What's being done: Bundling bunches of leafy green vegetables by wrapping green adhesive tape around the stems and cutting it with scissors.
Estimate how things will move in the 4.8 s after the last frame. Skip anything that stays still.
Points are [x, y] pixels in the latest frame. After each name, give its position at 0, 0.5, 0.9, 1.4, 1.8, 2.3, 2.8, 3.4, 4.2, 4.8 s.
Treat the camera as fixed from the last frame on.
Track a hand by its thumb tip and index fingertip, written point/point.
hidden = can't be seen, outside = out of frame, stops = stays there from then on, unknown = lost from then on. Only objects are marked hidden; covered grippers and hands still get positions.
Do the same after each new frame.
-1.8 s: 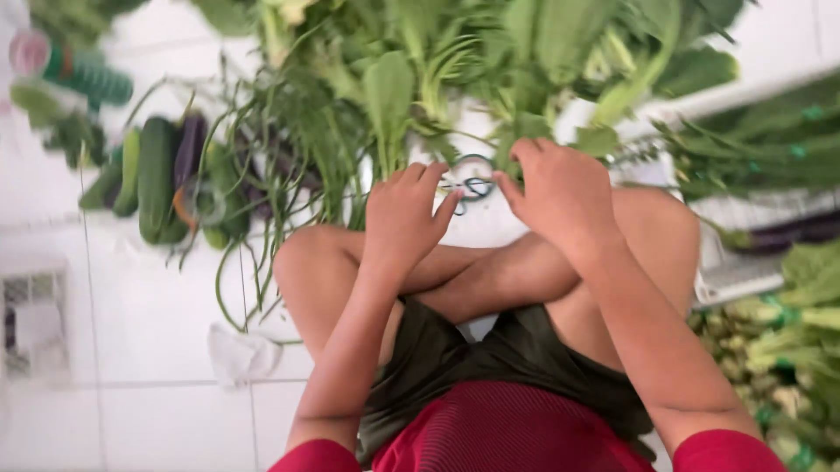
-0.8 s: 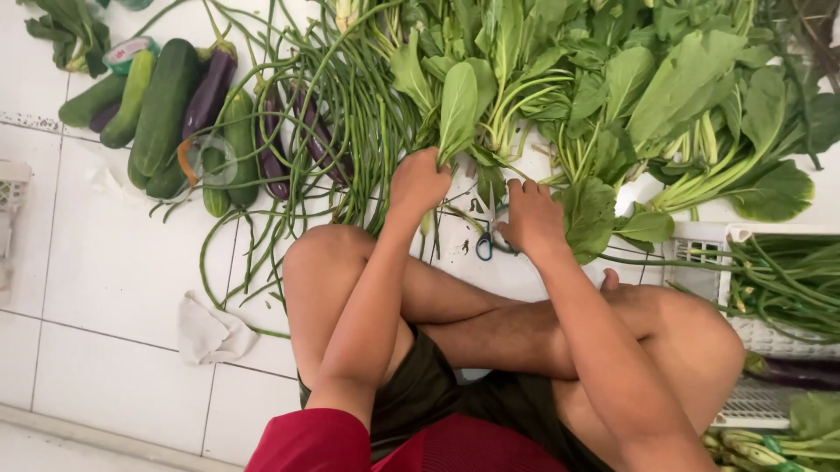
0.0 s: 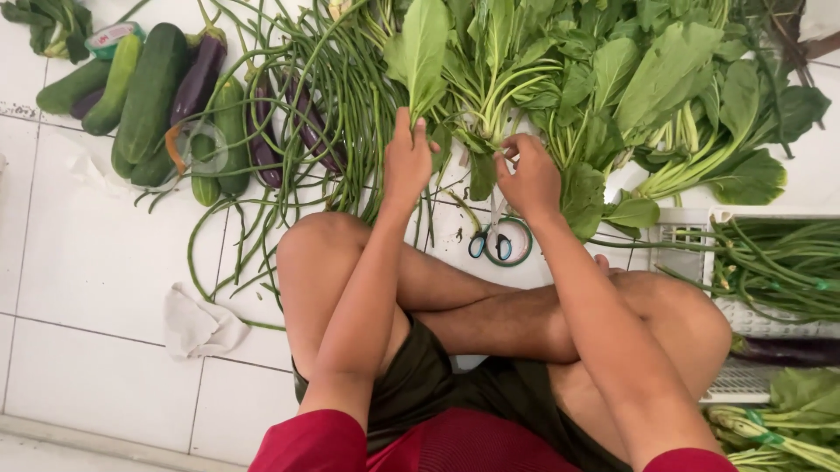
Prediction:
bunch of leafy greens: [499, 81] [500, 77] [505, 82] [510, 97] [512, 126] [508, 135] [504, 146] [505, 137] [486, 135] [483, 137]
single leafy green stalk: [421, 72] [433, 75] [428, 76] [434, 114] stops
left hand: [415, 121]/[401, 110] [444, 126]/[411, 106] [446, 122]/[421, 104] [490, 138]/[487, 145] [499, 168]/[489, 149] [506, 187]/[498, 164] [468, 207]/[473, 200] [506, 194]/[497, 189] [508, 182]/[473, 178] [510, 196]/[488, 201]
right hand: [499, 155]/[506, 149] [479, 133]/[507, 125] [503, 129]/[517, 128] [520, 152]/[519, 152] [529, 193]/[530, 185] [508, 205]/[519, 170] [526, 198]/[529, 174] [513, 199]/[513, 177] [502, 196]/[506, 174] [501, 188]/[511, 174]

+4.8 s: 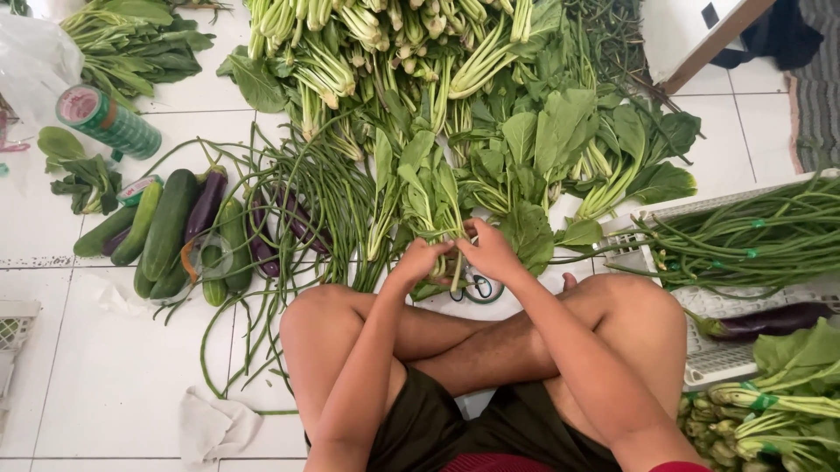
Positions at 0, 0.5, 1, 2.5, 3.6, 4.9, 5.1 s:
bunch of leafy greens: [433, 203] [438, 200] [436, 188] [470, 193] [466, 211] [426, 194] [426, 194]
left hand: [466, 244]/[450, 254] [437, 247]/[423, 260] [387, 219]/[379, 223] [457, 236]/[462, 234] [463, 261]/[462, 266] [419, 252]/[409, 255] [422, 254]/[413, 259]
right hand: [457, 240]/[463, 227] [470, 227]/[466, 220] [510, 205]/[508, 195] [465, 224]/[464, 218] [457, 234]/[475, 202] [490, 271]/[492, 258] [489, 266]/[491, 267]

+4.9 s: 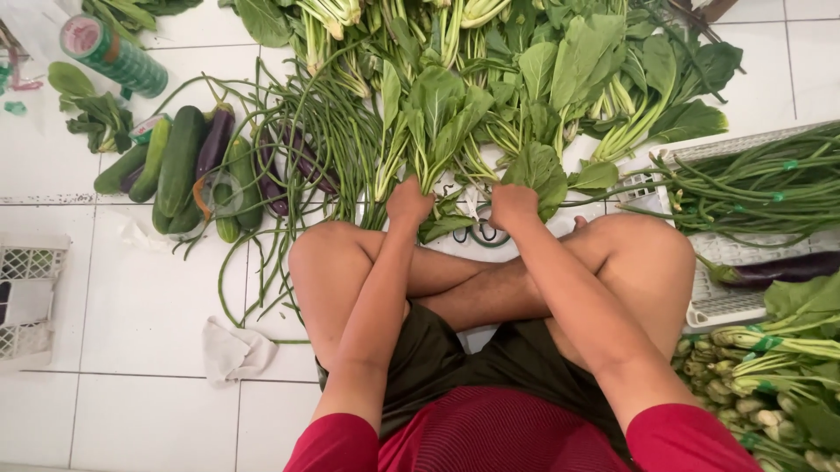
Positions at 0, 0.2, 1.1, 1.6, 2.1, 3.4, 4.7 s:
bunch of leafy greens: [437, 134] [437, 133] [450, 111] stops
green adhesive tape roll: [491, 227] [488, 231] [483, 145] [472, 153] [474, 141] [464, 138] [464, 155]
left hand: [429, 193]/[418, 196] [432, 195]/[422, 200] [461, 152]/[466, 137] [474, 159]/[474, 162] [481, 170]/[477, 156] [476, 161]/[471, 150] [461, 153]/[463, 151]
right hand: [500, 214]/[503, 202] [499, 210]/[501, 210] [498, 140]/[502, 125] [483, 142]/[475, 126] [487, 143]/[471, 138] [477, 136]/[477, 142] [471, 153]/[467, 141]

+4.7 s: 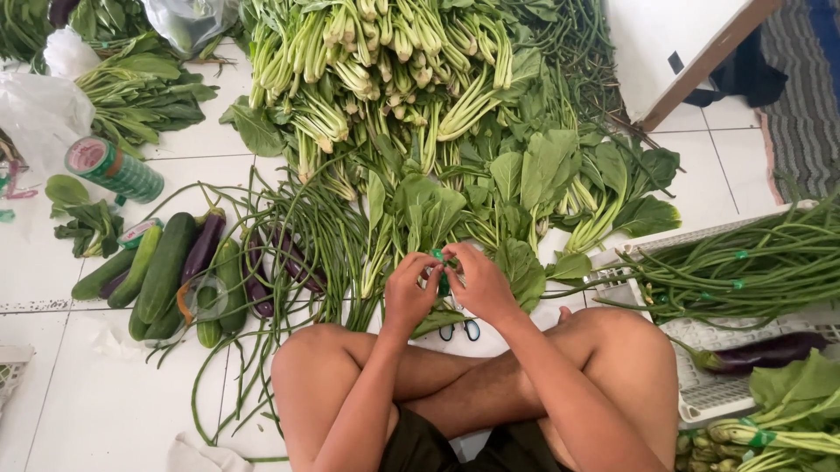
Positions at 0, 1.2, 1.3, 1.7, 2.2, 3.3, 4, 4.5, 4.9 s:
bunch of leafy greens: [428, 220] [417, 226] [418, 225] [409, 228] [418, 230] [433, 233] [434, 230] [420, 225] [413, 226]
green adhesive tape roll: [442, 273] [460, 260] [459, 262] [444, 280] [438, 303] [439, 311] [441, 310] [439, 291] [442, 284]
left hand: [439, 267]/[441, 266] [419, 287]/[396, 285] [414, 284]/[398, 285] [413, 271]/[409, 272] [401, 270]/[404, 248] [422, 288]/[431, 266] [426, 285]/[434, 267] [416, 271]/[421, 258] [413, 267]/[418, 259]
right hand: [449, 267]/[445, 256] [465, 253]/[463, 254] [463, 254]/[461, 254] [448, 262]/[442, 262] [435, 277]/[431, 279] [434, 277]/[427, 276] [435, 277]/[435, 271] [434, 276]/[443, 289] [431, 281]/[452, 296]

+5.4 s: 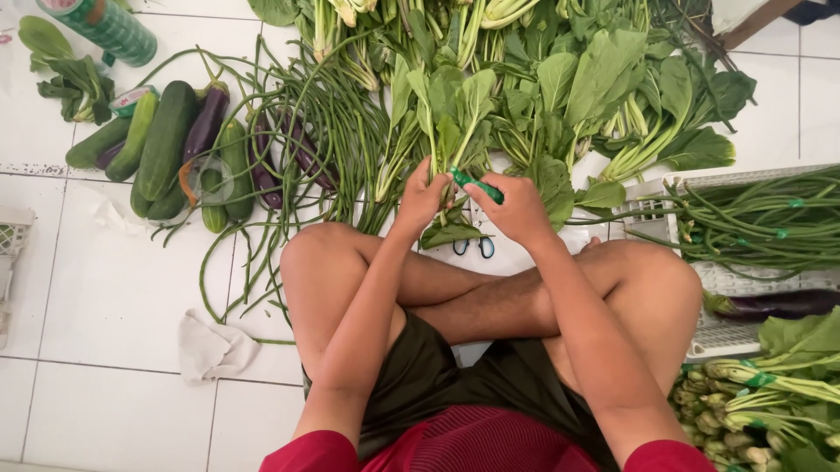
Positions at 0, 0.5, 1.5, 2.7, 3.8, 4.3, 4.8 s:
bunch of leafy greens: [449, 128] [455, 135] [449, 127] [459, 142] [466, 143] stops
green adhesive tape roll: [480, 189] [480, 196] [476, 191] [475, 196] hidden [462, 202] [462, 201]
left hand: [447, 175]/[451, 165] [457, 179]/[453, 169] [447, 169]/[443, 162] [455, 186]/[461, 198] [465, 183]/[463, 207] [464, 207]/[468, 199] [466, 209]/[467, 194]
right hand: [470, 181]/[485, 205] [467, 188]/[479, 206] [469, 186]/[477, 200] [465, 197]/[477, 205] [465, 201]/[486, 200] [477, 198]/[497, 194] [481, 194]/[499, 190]

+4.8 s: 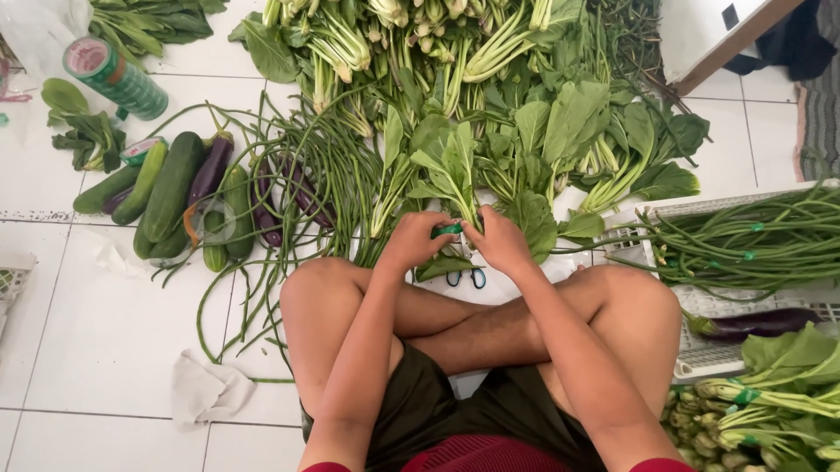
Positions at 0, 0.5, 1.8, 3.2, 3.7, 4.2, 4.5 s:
bunch of leafy greens: [451, 177] [441, 171] [436, 173] [429, 171] [427, 174] [409, 169] [408, 166]
green adhesive tape roll: [446, 231] [438, 224] [448, 230] [456, 215] [467, 209] [462, 229] [480, 214]
left hand: [451, 238]/[451, 224] [446, 228]/[443, 221] [451, 210]/[438, 220] [441, 213]/[432, 197] [440, 213]/[431, 194] [433, 203]/[425, 185] [434, 206]/[425, 186]
right hand: [464, 224]/[481, 220] [461, 217]/[474, 206] [464, 223]/[461, 215] [470, 204]/[467, 211] [479, 199]/[467, 203] [464, 210]/[464, 199] [486, 193]/[483, 187]

